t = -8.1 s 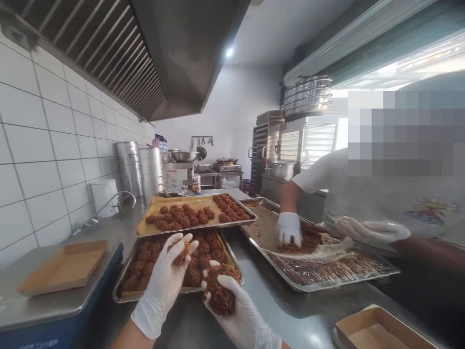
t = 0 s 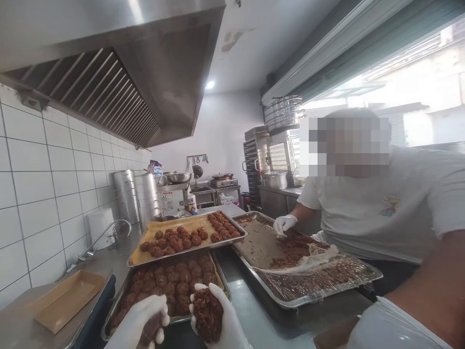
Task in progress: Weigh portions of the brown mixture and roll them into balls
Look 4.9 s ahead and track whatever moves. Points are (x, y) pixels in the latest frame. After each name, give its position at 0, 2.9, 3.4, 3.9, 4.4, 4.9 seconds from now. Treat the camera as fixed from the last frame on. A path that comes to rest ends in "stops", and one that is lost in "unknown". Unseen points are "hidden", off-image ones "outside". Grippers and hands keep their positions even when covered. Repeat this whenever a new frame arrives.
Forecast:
large lump of brown mixture: (207, 314) hidden hidden (205, 325) (207, 319) (207, 320)
small portion of brown mixture: (151, 328) hidden hidden (177, 299) (177, 292) (93, 267)

